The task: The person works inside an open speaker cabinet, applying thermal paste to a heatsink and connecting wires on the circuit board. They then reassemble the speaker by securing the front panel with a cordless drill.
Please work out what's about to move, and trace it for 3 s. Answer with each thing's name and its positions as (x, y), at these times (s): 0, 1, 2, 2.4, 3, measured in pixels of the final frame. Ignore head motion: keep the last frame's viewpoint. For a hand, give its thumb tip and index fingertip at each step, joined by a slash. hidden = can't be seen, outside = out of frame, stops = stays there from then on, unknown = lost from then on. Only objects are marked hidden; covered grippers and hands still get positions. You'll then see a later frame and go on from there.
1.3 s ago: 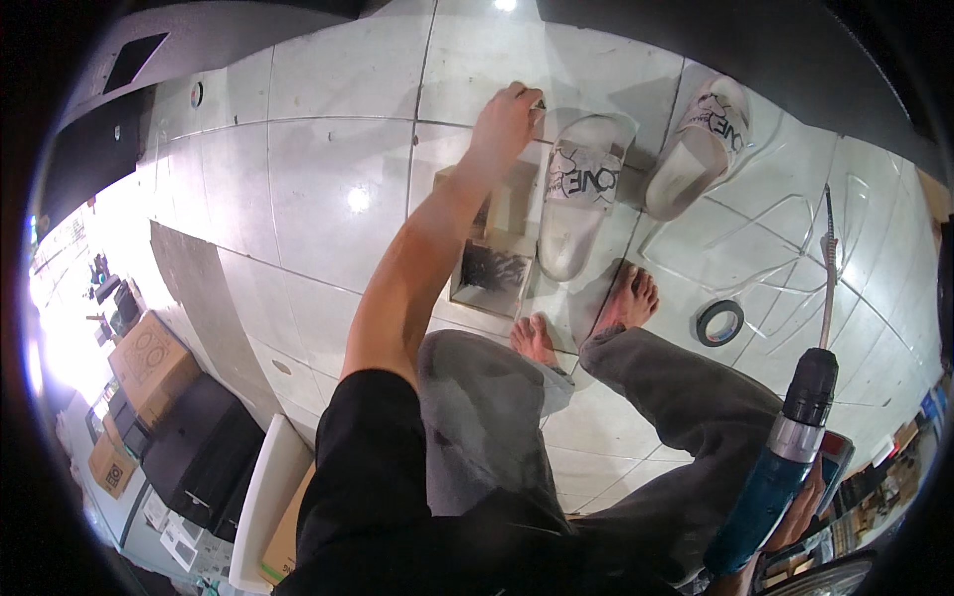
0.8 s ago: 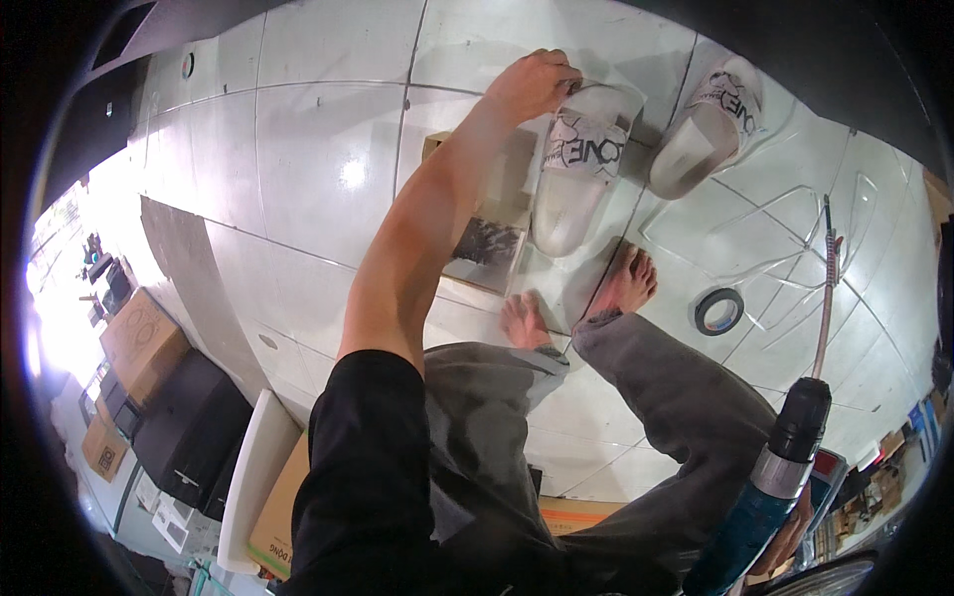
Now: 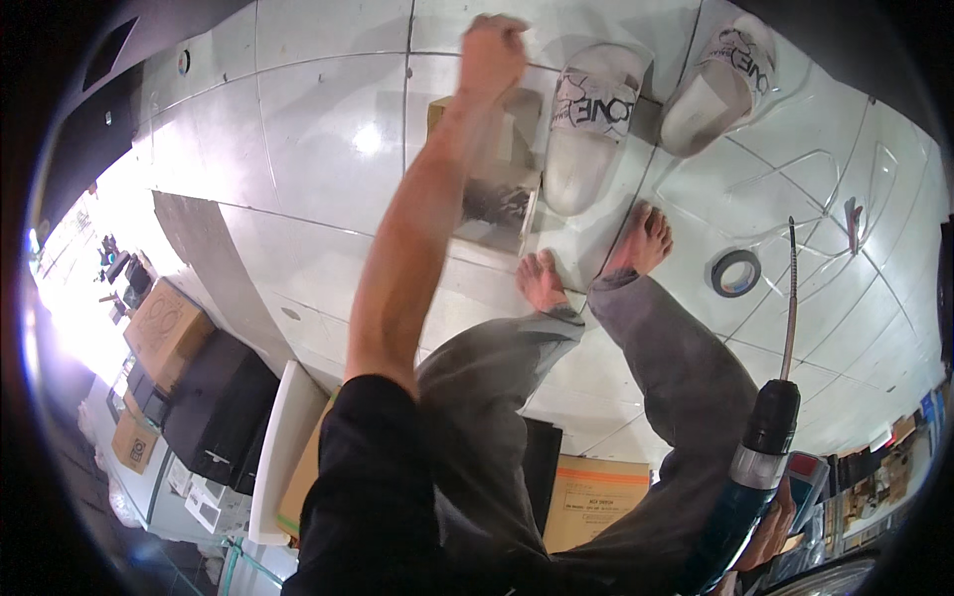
teal cordless drill with long bit: (748, 492) (696, 501) (672, 503) (669, 501) (657, 489)
left hand: (519, 31)/(525, 24) (471, 132)/(462, 134) (452, 138)/(457, 139) (447, 139)/(453, 144) (430, 188)/(440, 186)
right hand: (741, 509)/(783, 482) (682, 512)/(723, 495) (659, 514)/(698, 498) (660, 510)/(696, 494) (652, 503)/(690, 480)

